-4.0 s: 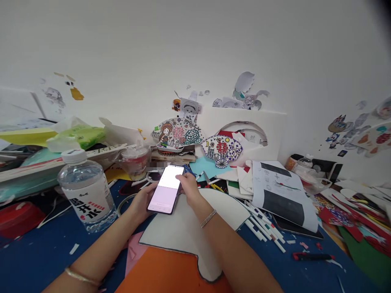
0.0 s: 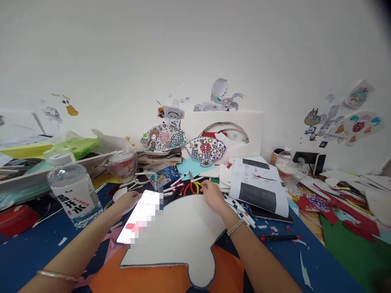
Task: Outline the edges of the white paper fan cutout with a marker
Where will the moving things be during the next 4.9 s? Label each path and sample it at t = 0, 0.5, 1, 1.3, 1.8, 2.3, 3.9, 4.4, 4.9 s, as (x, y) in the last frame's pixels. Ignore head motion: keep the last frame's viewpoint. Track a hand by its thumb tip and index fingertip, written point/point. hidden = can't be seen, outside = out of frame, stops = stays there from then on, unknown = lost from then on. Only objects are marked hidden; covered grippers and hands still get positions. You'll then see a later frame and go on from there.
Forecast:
smartphone: (141, 217) (133, 204) (126, 193) (132, 186) (133, 185) (127, 187) stops
white paper fan cutout: (177, 234) (177, 234) (177, 234) (177, 234) (177, 234) (179, 230) hidden hidden (152, 243)
marker pen: hidden hidden hidden hidden hidden (206, 174) (232, 216) (237, 223) (242, 229)
right hand: (205, 187)/(200, 185) (206, 187)/(201, 185) (207, 187)/(201, 185) (206, 187)/(201, 184) (206, 188)/(200, 185) (211, 178)/(206, 174) (230, 237)/(225, 222) (235, 235)/(232, 219) (241, 232)/(235, 220)

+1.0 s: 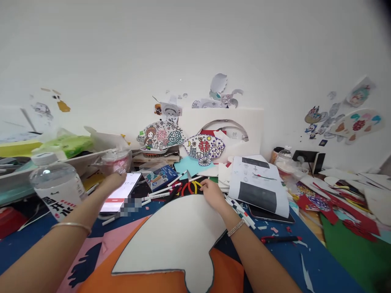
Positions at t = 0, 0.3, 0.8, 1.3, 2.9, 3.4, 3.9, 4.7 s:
smartphone: (121, 193) (126, 186) (128, 185) (121, 188) stops
white paper fan cutout: (174, 238) (174, 238) (174, 238) (177, 231) hidden hidden (148, 245) (148, 248)
marker pen: hidden hidden hidden (205, 174) (232, 217) (237, 224) (242, 231) (243, 235)
left hand: (134, 176)/(128, 177) (133, 194)/(114, 179) (133, 191)/(116, 176) (142, 259)/(140, 226) unknown
right hand: (205, 187)/(199, 185) (205, 187)/(199, 184) (205, 187)/(199, 184) (210, 178)/(204, 173) (230, 239)/(225, 224) (235, 238)/(231, 220) (241, 234)/(235, 221) (241, 234)/(234, 223)

